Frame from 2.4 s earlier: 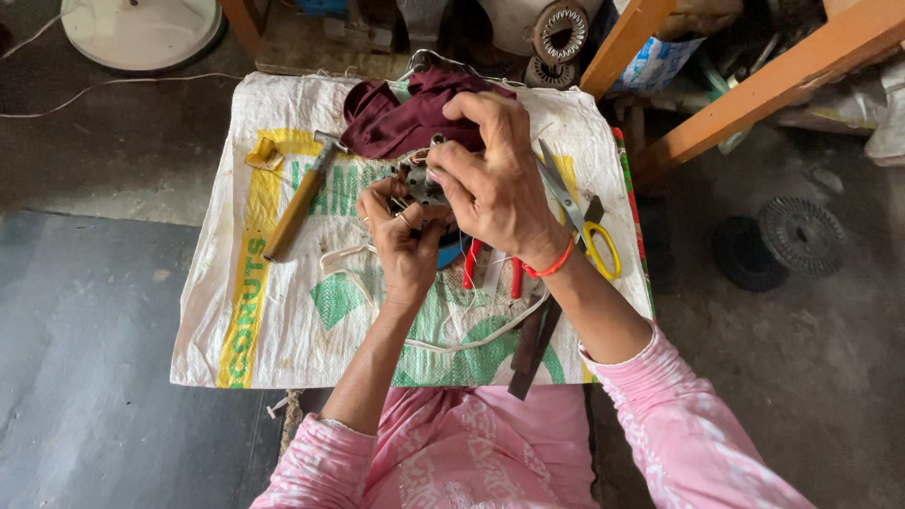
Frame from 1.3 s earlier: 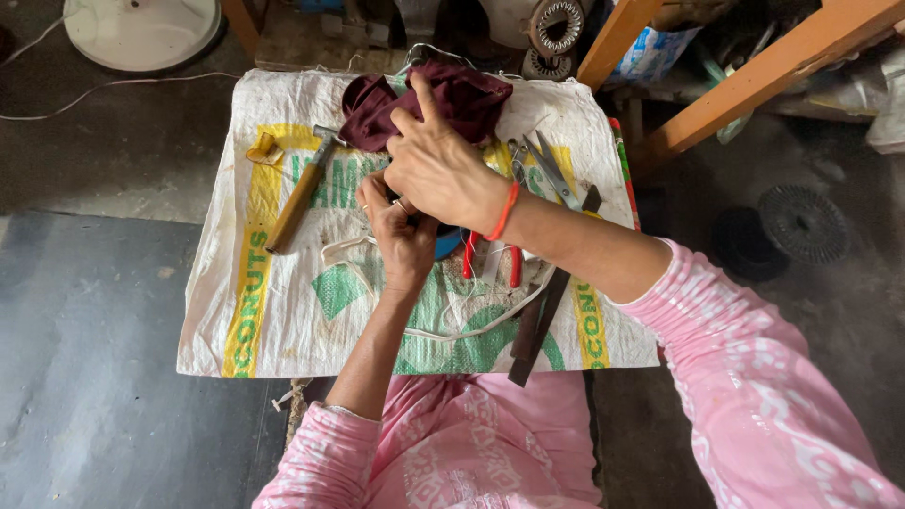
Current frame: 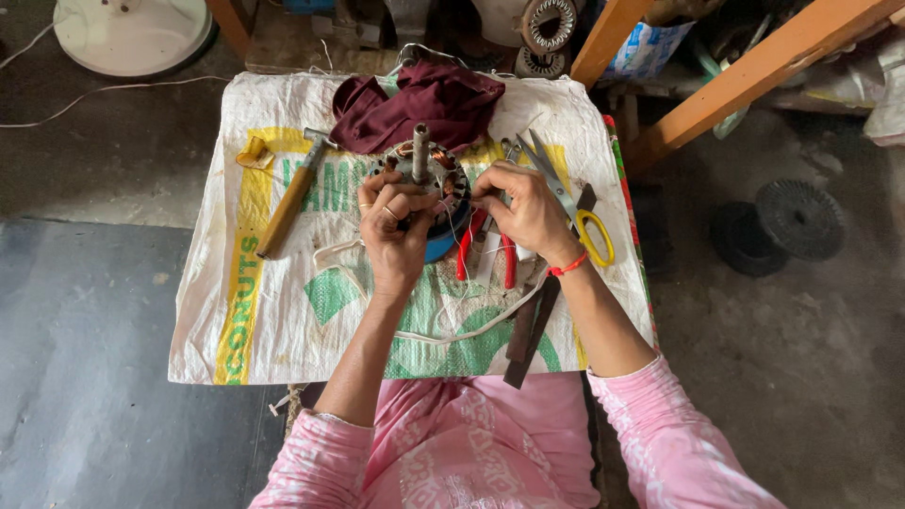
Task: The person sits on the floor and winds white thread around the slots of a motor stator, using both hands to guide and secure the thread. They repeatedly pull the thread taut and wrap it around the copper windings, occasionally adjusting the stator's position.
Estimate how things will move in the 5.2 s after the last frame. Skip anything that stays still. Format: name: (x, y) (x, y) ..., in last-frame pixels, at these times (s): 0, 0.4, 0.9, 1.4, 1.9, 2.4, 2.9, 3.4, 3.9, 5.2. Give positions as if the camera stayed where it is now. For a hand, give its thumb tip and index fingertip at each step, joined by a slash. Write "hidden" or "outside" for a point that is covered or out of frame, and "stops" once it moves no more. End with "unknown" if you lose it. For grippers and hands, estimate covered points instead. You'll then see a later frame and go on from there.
right hand: (480, 198)/(482, 192) (477, 199)/(475, 192) (474, 199)/(471, 182) (426, 180)/(432, 171) (423, 169)/(426, 164) (427, 169)/(429, 164) (436, 164)/(438, 162) (430, 181)/(433, 174) (470, 200)/(469, 180) (459, 207)/(464, 201)

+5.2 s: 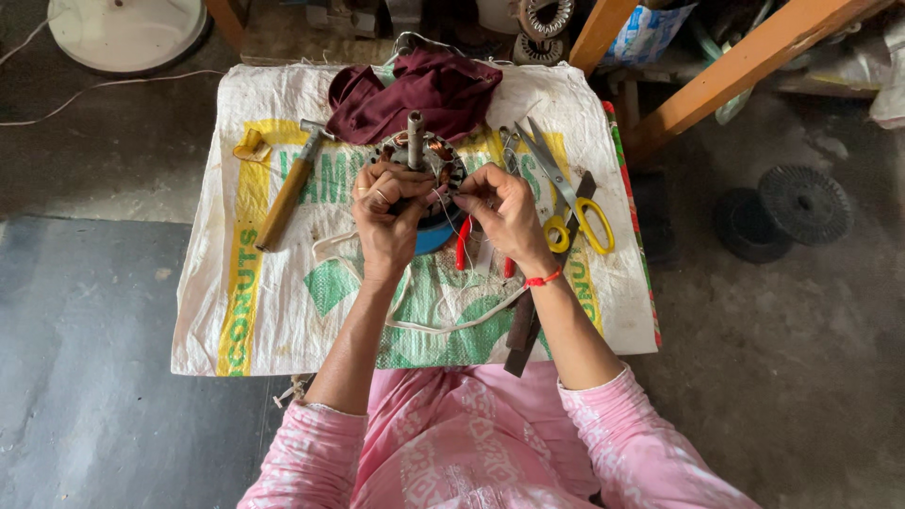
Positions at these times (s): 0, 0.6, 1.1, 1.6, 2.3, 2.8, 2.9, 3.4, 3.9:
white thread: (450, 209) (444, 212) (529, 176) (493, 192) (454, 209) (452, 216) (454, 216) (449, 212) (445, 210)
right hand: (458, 197)/(463, 191) (420, 171)/(426, 167) (713, 109)/(695, 122) unknown

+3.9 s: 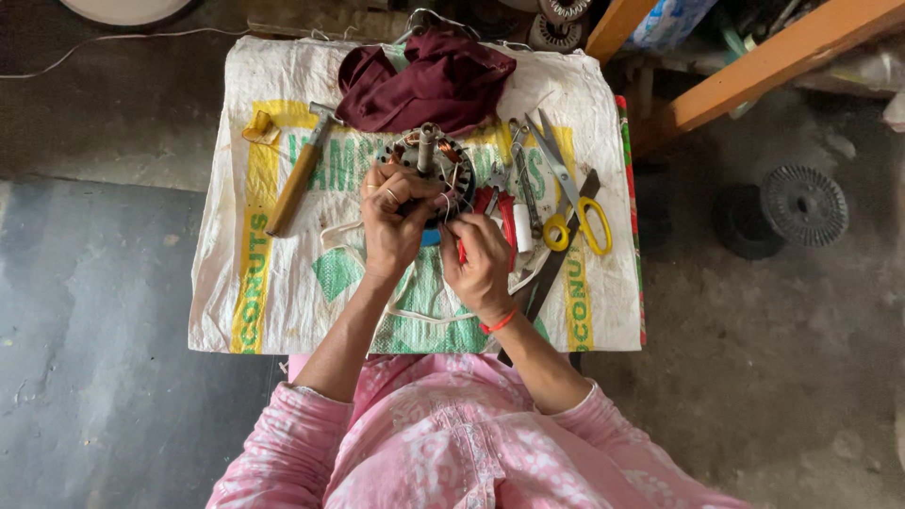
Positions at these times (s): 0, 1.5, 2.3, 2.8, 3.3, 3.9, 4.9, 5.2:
white thread: (450, 206) (565, 228) (548, 224) (540, 222) (499, 233) (507, 219) (661, 152) (559, 202)
right hand: (447, 230)/(454, 225) (703, 219)/(680, 222) unknown

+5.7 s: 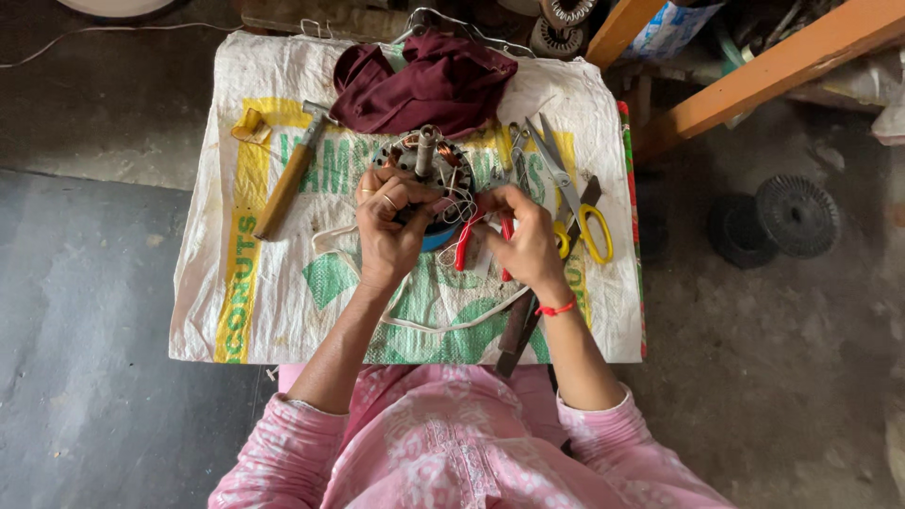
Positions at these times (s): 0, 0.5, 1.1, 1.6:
white thread: (467, 215) (477, 200) (530, 190) (463, 197)
right hand: (478, 226)/(484, 205) (496, 211)/(499, 211) (606, 192)/(611, 188) (480, 184)/(486, 149)

